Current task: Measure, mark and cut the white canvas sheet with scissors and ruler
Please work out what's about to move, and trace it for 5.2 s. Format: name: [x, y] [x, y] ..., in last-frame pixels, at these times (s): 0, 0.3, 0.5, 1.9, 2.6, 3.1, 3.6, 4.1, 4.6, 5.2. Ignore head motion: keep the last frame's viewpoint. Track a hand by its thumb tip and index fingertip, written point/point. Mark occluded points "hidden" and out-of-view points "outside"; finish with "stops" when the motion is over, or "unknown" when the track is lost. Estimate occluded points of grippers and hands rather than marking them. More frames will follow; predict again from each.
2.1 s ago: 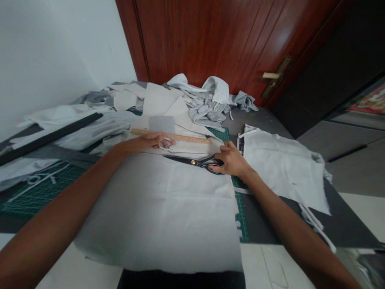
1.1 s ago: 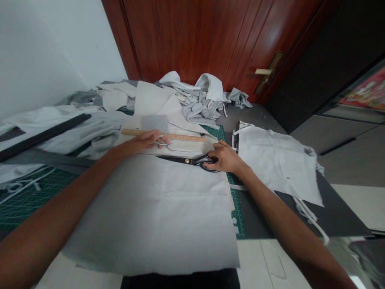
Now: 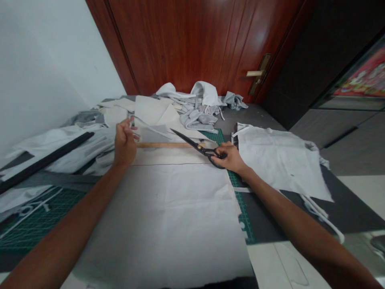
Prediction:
black tailor scissors: [201, 149] [208, 137] [207, 139] [224, 143] [230, 163] [229, 160] stops
long narrow canvas strip: [152, 129] [151, 133] hidden [158, 133] stops
large white canvas sheet: [168, 220] [168, 220] [168, 220] [167, 217] [170, 214] [169, 212] stops
right hand: [210, 157]/[221, 159] [211, 151]/[223, 154] [211, 150]/[219, 153] [228, 152]/[237, 152] [243, 163]/[245, 160] [241, 161]/[244, 157] [245, 161]/[247, 157] stops

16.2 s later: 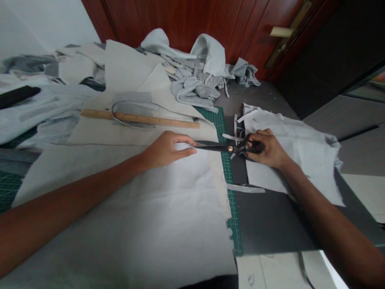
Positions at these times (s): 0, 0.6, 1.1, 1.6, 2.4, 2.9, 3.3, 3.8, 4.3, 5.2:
black tailor scissors: [230, 149] [227, 150] [227, 151] stops
left hand: [197, 152]/[195, 149] [196, 153]/[195, 149] [196, 152]/[195, 149] [197, 153]/[195, 149] [196, 151]/[195, 149] [195, 150]/[194, 147] [196, 150]/[192, 148] [195, 153]/[183, 150] stops
right hand: [245, 152]/[252, 149] [243, 153]/[249, 149] [243, 154]/[250, 151] [239, 158]/[248, 155] [238, 158]/[248, 156] [239, 158]/[249, 156] [239, 158]/[248, 156] [241, 156]/[250, 156] [241, 158]/[250, 156] [240, 159]/[250, 157]

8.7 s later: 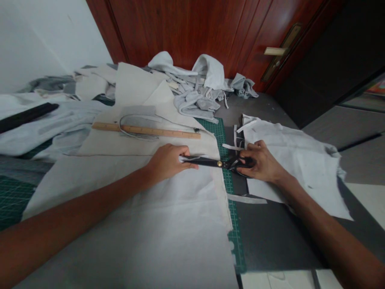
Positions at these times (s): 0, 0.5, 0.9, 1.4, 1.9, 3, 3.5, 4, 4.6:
left hand: [198, 168]/[185, 163] [199, 167]/[185, 163] [199, 168]/[185, 163] [198, 168]/[186, 162] [199, 169]/[187, 162] [199, 169]/[190, 161] [184, 161]/[181, 162] [185, 164]/[181, 162] [185, 165]/[180, 162]

